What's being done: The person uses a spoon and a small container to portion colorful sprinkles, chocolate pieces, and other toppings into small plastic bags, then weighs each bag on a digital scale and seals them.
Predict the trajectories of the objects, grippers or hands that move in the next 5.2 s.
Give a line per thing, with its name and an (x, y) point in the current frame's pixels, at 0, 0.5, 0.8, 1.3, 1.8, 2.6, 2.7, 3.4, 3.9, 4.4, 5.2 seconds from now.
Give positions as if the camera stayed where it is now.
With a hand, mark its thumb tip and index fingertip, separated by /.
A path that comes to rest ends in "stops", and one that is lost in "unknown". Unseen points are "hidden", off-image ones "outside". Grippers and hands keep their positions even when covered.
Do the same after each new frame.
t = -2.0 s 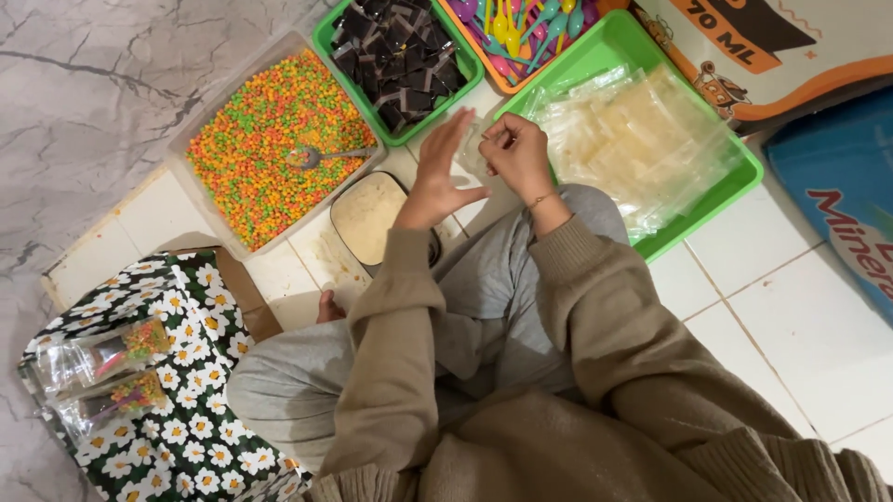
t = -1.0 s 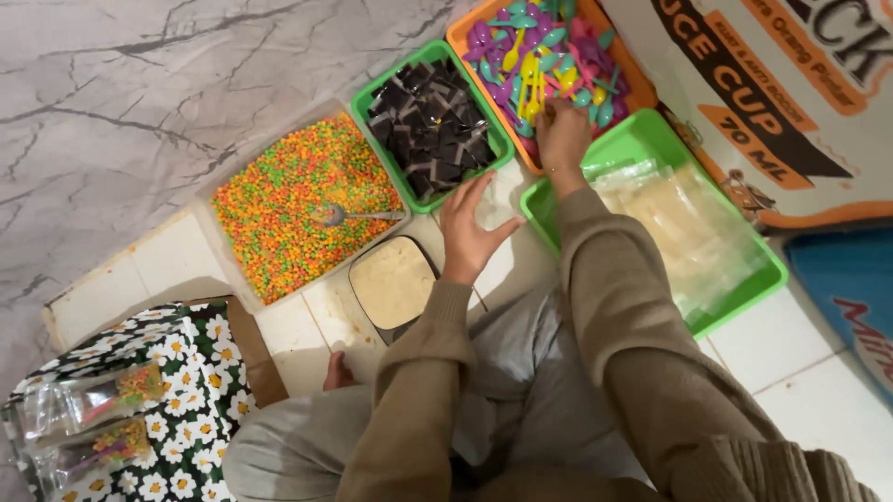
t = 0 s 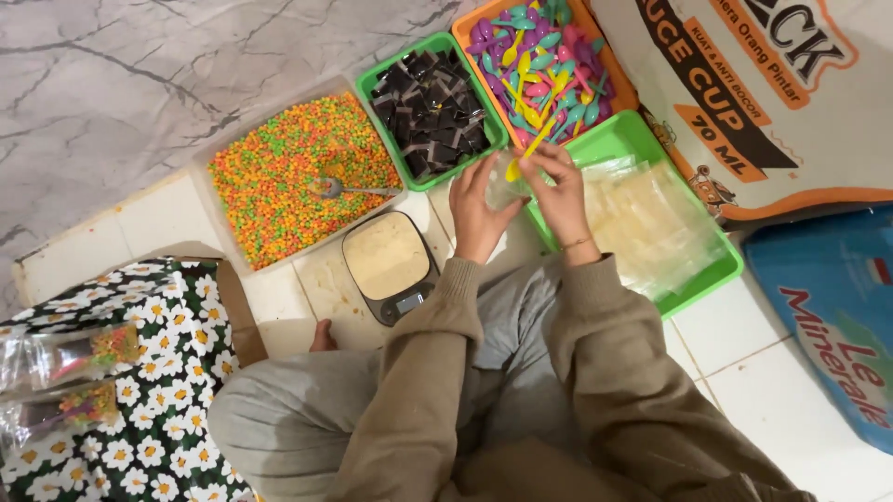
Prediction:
clear plastic zip bag: (504, 184) (501, 188) (485, 189) (275, 228) (242, 214) (239, 210) (239, 209) (243, 206) (254, 205) (276, 202) (271, 212)
small yellow plastic spoon: (532, 146) (500, 201) (480, 206) (271, 229) (238, 213) (228, 209) (229, 210) (232, 209) (244, 209) (250, 205) (260, 200)
metal spoon: (352, 190) (352, 190) (352, 190) (352, 190) (352, 190) (353, 195) (349, 192) (358, 207) (348, 184) (273, 151) (337, 170)
left hand: (530, 201)/(499, 154) (526, 207)/(495, 157) (511, 206)/(475, 156) (326, 226)/(254, 195) (276, 207)/(216, 193) (263, 201)/(209, 192) (262, 201)/(209, 192) (270, 200)/(211, 191) (283, 201)/(225, 190) (303, 202)/(246, 183) (275, 197)/(253, 191)
right hand: (521, 161)/(519, 152) (516, 173)/(516, 162) (531, 162)/(529, 154) (521, 165)/(521, 160) (401, 204)/(397, 194) (384, 189)/(391, 186) (377, 179)/(378, 177) (360, 182)/(362, 196) (375, 144)/(372, 155) (297, 100)/(301, 112) (353, 141)/(356, 145)

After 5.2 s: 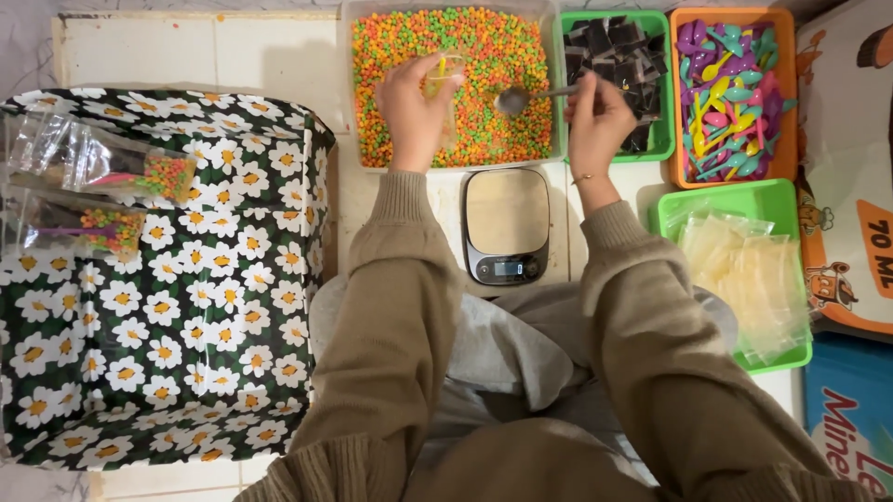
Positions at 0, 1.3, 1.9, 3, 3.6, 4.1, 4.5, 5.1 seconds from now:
clear plastic zip bag: (444, 92) (446, 83) (449, 98) (433, 70) (435, 74) (442, 91) (429, 77) (431, 73)
metal spoon: (541, 95) (519, 43) (528, 66) (526, 107) (495, 47) (526, 130) (514, 138) (521, 117)
left hand: (460, 80)/(442, 58) (470, 103)/(431, 46) (462, 78)/(443, 61) (460, 82)/(420, 39) (463, 91)/(426, 38) (453, 71)/(433, 61) (455, 74)/(417, 44) (455, 83)/(418, 46)
right hand: (588, 77)/(577, 82) (595, 20)/(575, 29) (593, 65)/(578, 63) (593, 103)/(578, 109) (550, 47)/(544, 39) (582, 126)/(565, 137) (557, 131)/(545, 136) (589, 115)/(572, 121)

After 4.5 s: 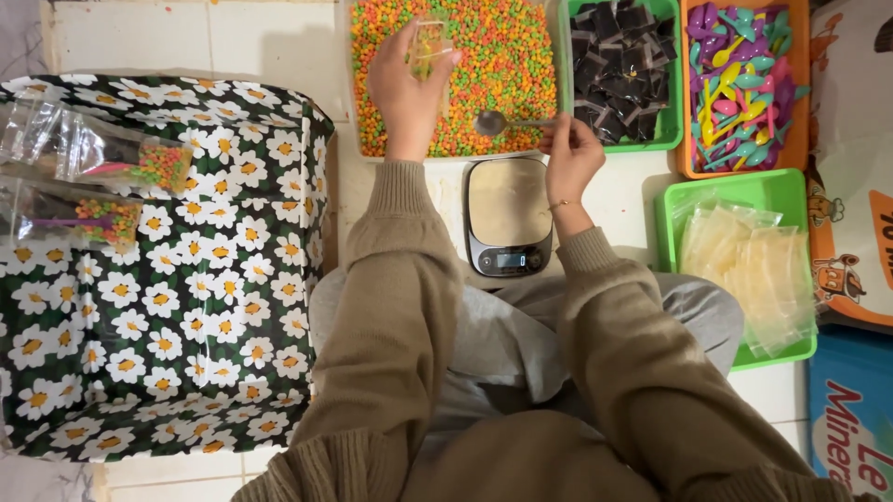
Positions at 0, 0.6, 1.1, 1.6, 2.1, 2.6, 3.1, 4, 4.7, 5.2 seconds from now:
clear plastic zip bag: (433, 56) (434, 51) (437, 55) (443, 73) (435, 47) (437, 57) (436, 49) (509, 80) (555, 180) (518, 206)
small yellow plastic spoon: hidden hidden hidden hidden hidden hidden hidden hidden (569, 190) (531, 207)
metal spoon: (519, 123) (527, 100) (508, 21) (531, 89) (510, 108) (520, 22) (535, 44) (525, 125) stops
left hand: (460, 54)/(421, 20) (460, 63)/(421, 22) (463, 75)/(427, 21) (456, 53)/(434, 38) (460, 56)/(422, 16) (458, 72)/(425, 24) (460, 63)/(427, 18) (546, 120)/(488, 18) (507, 189)/(505, 184) (480, 195)/(478, 185)
right hand: (564, 116)/(551, 121) (597, 100)/(579, 105) (582, 18)/(564, 17) (575, 81)/(563, 84) (563, 105)/(549, 113) (611, 18)/(585, 21) (605, 59)/(594, 50) (533, 100)/(535, 84) (616, 195)/(637, 171) (554, 217)/(559, 215)

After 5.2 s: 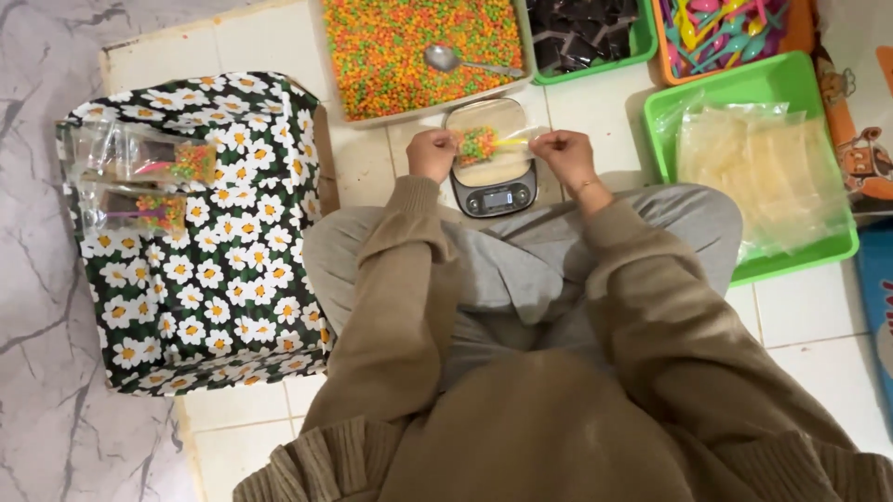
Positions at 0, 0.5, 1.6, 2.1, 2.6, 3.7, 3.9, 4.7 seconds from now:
clear plastic zip bag: (493, 144) (489, 143) (489, 136) (486, 141) (487, 138) (484, 38) stops
dark chocolate sachet: hidden hidden hidden hidden hidden hidden (568, 18) (489, 11)
left hand: (454, 142)/(450, 134) (437, 140)/(442, 136) (369, 152)/(372, 139) (371, 152)/(373, 139) (493, 171)/(453, 119) (507, 62)/(476, 3) (506, 57)/outside (507, 54)/outside
right hand: (530, 146)/(536, 143) (527, 143)/(536, 143) (606, 110)/(601, 100) (535, 137)/(539, 126) (518, 133)/(521, 129) (550, 22)/outside (558, 23)/(564, 16) (502, 21)/(501, 16)

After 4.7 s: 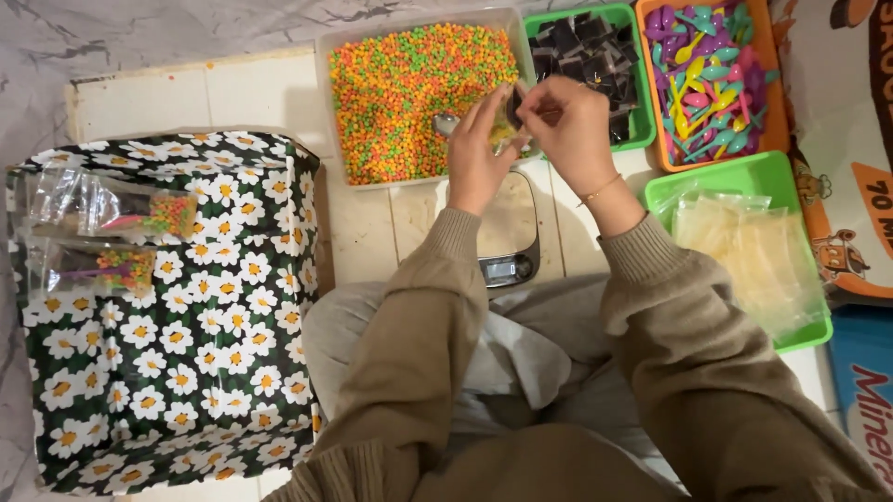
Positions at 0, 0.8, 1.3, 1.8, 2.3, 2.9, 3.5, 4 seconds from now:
clear plastic zip bag: (505, 123) (524, 157) (532, 145) (534, 147) (538, 147) (534, 145) (532, 143) (495, 145)
small yellow plastic spoon: hidden (531, 160) (530, 163) (530, 166) (544, 157) hidden hidden (495, 146)
dark chocolate sachet: (515, 106) (529, 143) (534, 142) (530, 150) (539, 149) (537, 151) (534, 148) (485, 143)
left hand: (524, 141)/(505, 86) (534, 134)/(536, 126) (533, 131)/(536, 128) (534, 128)/(532, 128) (551, 134)/(550, 126) (556, 139)/(557, 128) (551, 140)/(551, 131) (501, 121)/(505, 116)
right hand: (526, 116)/(528, 113) (543, 134)/(552, 130) (554, 140)/(559, 137) (550, 158)/(548, 153) (563, 141)/(578, 128) (558, 137)/(561, 131) (556, 141)/(563, 136) (563, 137)/(567, 120)

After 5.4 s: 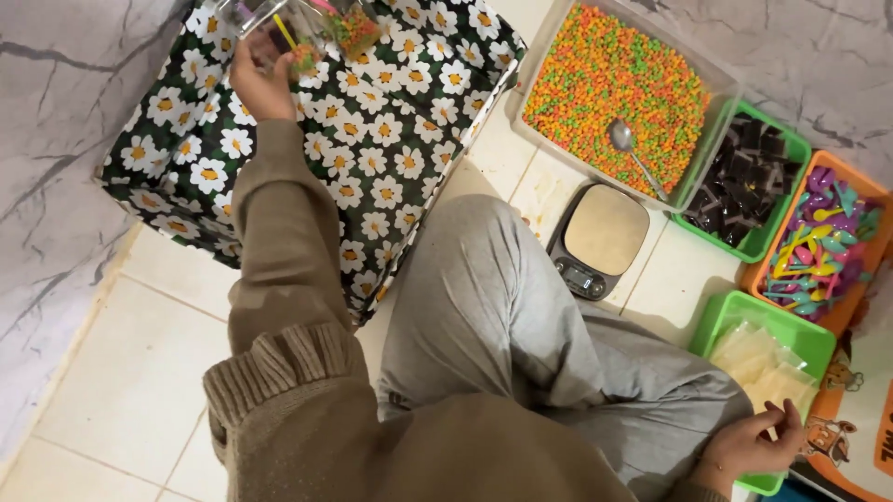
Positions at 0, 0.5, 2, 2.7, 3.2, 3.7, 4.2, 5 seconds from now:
clear plastic zip bag: (279, 31) (278, 35) (593, 173) stops
small yellow plastic spoon: (286, 33) (282, 31) (527, 134) stops
dark chocolate sachet: (272, 35) (272, 36) (564, 143) stops
clear plastic zip bag: hidden hidden hidden (776, 465) (815, 494) (761, 328) (763, 324) (766, 320)
left hand: (287, 58)/(266, 39) (287, 58)/(253, 55) (617, 239)/(609, 231) (624, 234)/(619, 230) (629, 240)/(629, 231) (764, 403)/(794, 393) (751, 335)/(756, 329) (756, 339)/(765, 334)
right hand: (782, 415)/(787, 402) (770, 418)/(779, 403) (793, 486)/(809, 486) (751, 460)/(782, 488) outside (788, 345)/(814, 342) (794, 340)/(791, 333) (758, 340)/(767, 340)

